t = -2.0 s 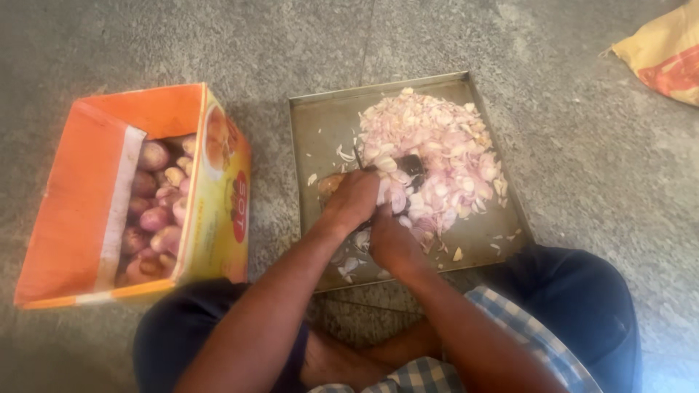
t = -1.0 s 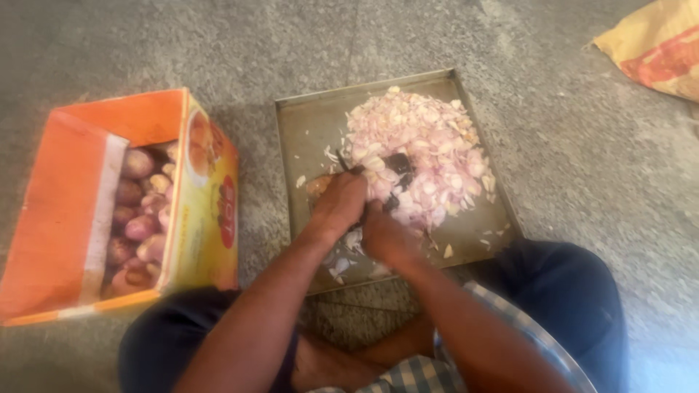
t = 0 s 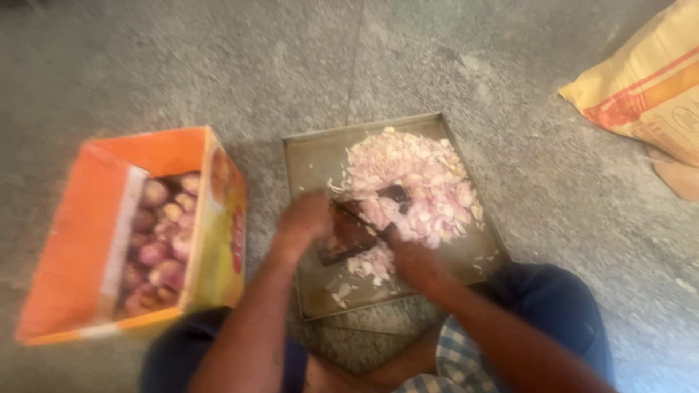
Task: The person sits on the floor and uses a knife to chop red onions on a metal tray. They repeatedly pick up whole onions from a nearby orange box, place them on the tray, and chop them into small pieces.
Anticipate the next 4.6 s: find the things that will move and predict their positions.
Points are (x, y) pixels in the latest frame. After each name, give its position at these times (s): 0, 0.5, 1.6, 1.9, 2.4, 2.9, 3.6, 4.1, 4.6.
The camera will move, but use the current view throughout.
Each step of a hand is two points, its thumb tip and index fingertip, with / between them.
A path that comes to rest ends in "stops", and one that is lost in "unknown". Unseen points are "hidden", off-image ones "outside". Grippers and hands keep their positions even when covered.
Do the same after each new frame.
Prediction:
black-handled knife: (364, 221) (405, 218) (468, 169) (469, 167) (462, 173) (462, 176) (457, 177) (459, 179) (445, 182)
pile of sliced red onion: (408, 186) (408, 186) (446, 167) (437, 168) (411, 168) (410, 159) (388, 163) stops
left hand: (329, 224)/(325, 203) (346, 260)/(350, 204) (468, 255)/(431, 221) (471, 262)/(474, 239) (450, 202)/(448, 191) (404, 180)/(410, 167) (385, 192)/(383, 202) (417, 285)/(416, 284) (348, 274)/(359, 210)
right hand: (402, 258)/(398, 245) (427, 250)/(427, 238) (467, 214)/(474, 208) (468, 210)/(475, 201) (459, 212)/(470, 190) (457, 214)/(462, 209) (454, 214)/(455, 206) (454, 221)/(459, 217) (445, 223)/(450, 219)

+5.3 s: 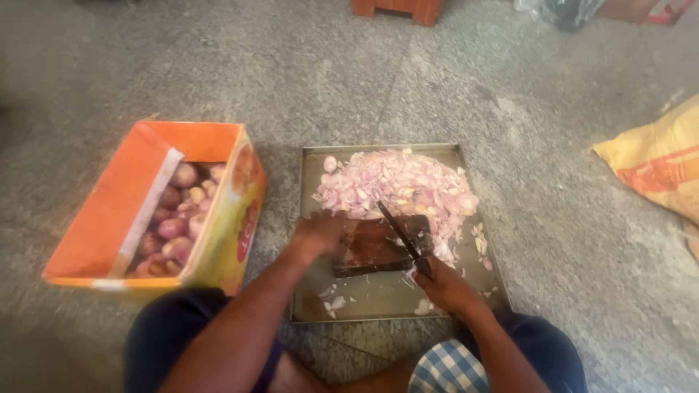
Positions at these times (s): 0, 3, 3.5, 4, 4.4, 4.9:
peeled purple and yellow onion: hidden hidden hidden hidden (189, 197) (285, 272)
small peeled red onion: hidden hidden hidden hidden (204, 204) (300, 274)
round peeled pink onion: hidden hidden hidden hidden (195, 159) (327, 281)
left hand: (348, 262)/(345, 218) (213, 219)/(208, 212) (216, 232)/(215, 229) (217, 204)/(217, 202) (212, 174)/(223, 160) (316, 281)/(327, 266)

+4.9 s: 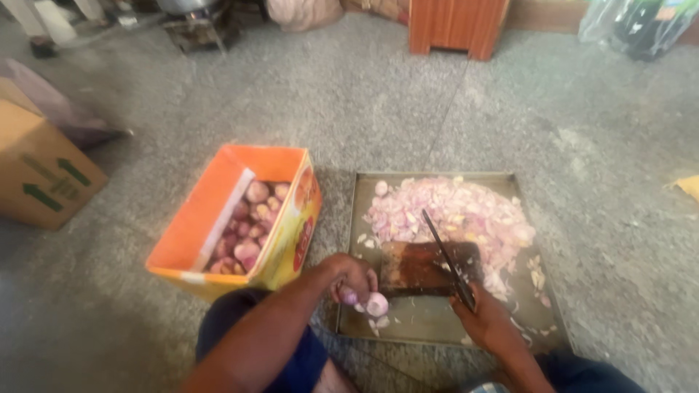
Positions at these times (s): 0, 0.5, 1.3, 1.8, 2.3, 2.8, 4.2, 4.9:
black-handled knife: (449, 260) (463, 263) (458, 283) (445, 271) (437, 275) (439, 278) (436, 280) (442, 271)
peeled purple and yellow onion: (336, 290) (355, 297) stops
small peeled red onion: (349, 295) (374, 306) stops
round peeled pink onion: (376, 305) (403, 326) stops
left hand: (365, 303)/(376, 289) (309, 192)/(312, 185) (284, 235)/(282, 232) (276, 245)/(275, 241) (277, 239)/(277, 234) (271, 240)/(272, 233) (414, 280)/(410, 253) (419, 263)/(412, 256)
right hand: (452, 299)/(462, 291) (467, 306)/(476, 298) (460, 313)/(470, 301) (451, 308)/(461, 299) (444, 310)/(456, 295) (446, 312)/(458, 300) (442, 315)/(452, 309) (445, 310)/(456, 303)

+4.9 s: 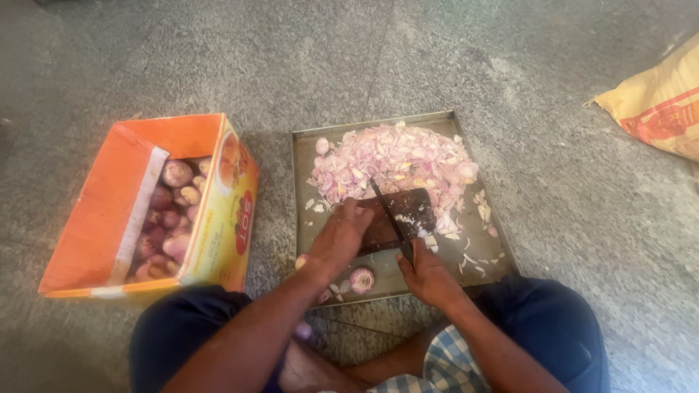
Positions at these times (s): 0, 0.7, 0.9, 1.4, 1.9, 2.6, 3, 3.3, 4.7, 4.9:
black-handled knife: (392, 221) (386, 234) (386, 240) (377, 243) (375, 243) (371, 242) (372, 236) (367, 231) (375, 237) (371, 230)
peeled pale purple onion: (359, 222) (362, 226) (359, 228) (365, 231) (366, 236) (366, 234) (366, 225) stops
left hand: (368, 218)/(360, 212) (365, 224)/(364, 226) (360, 223)/(359, 224) (367, 222)/(365, 222) (365, 220)/(364, 220) (367, 220)/(366, 217) (370, 229)/(367, 222) (369, 224)/(368, 218) (367, 226)/(364, 219) (369, 233)/(362, 216)
right hand: (401, 259)/(410, 249) (390, 268)/(394, 263) (396, 277)/(398, 263) (364, 277)/(390, 246) (361, 271)/(386, 241) (364, 274)/(384, 246) (363, 268)/(381, 249) (360, 257)/(378, 238) (382, 263)/(389, 244) (379, 260)/(388, 240)

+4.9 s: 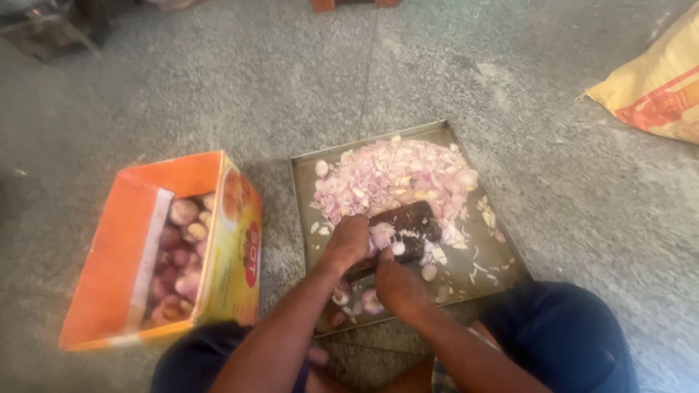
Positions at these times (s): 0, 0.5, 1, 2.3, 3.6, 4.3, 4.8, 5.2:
black-handled knife: (375, 242) (373, 244) (378, 245) (379, 230) (420, 227) (402, 241) (399, 238) (389, 247)
peeled purple and yellow onion: (325, 288) (325, 288) (325, 288) (325, 288) (325, 288) (380, 227) (387, 229) (379, 236)
peeled pale purple onion: (374, 236) (376, 242) (379, 234) (391, 230) (427, 220) hidden hidden hidden
left hand: (373, 245)/(365, 229) (368, 234)/(368, 231) (367, 231)/(368, 228) (375, 240)/(373, 238) (339, 249)/(344, 238) (376, 242)/(359, 221) (385, 243)/(372, 224) (375, 249)/(372, 227)
right hand: (385, 272)/(393, 250) (386, 264)/(392, 253) (382, 278)/(391, 261) (390, 267)/(398, 246) (435, 270)/(438, 254) (419, 283)/(426, 271) (407, 276)/(418, 260) (407, 286)/(410, 275)

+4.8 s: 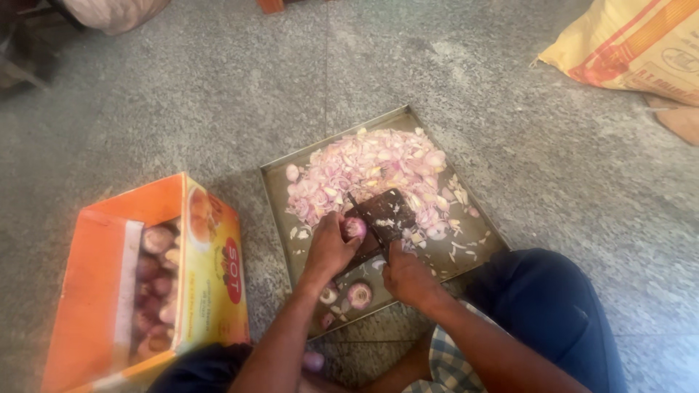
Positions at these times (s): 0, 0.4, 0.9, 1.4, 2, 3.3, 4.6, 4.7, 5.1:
black-handled knife: (374, 233) (365, 243) (367, 248) (353, 232) (358, 241) (368, 235) (362, 244) (361, 246) (355, 247)
left hand: (359, 240)/(344, 223) (350, 249)/(344, 226) (352, 238)/(351, 240) (359, 242)/(350, 241) (358, 240)/(353, 235) (359, 232)/(360, 228) (354, 222)/(355, 233) (354, 226)/(353, 227) (354, 236)/(351, 237)
right hand: (386, 269)/(395, 251) (388, 279)/(390, 267) (386, 271)/(387, 263) (373, 272)/(378, 243) (371, 270)/(376, 250) (383, 265)/(384, 251) (374, 259)/(380, 246) (374, 262)/(381, 251) (365, 273)/(374, 251)

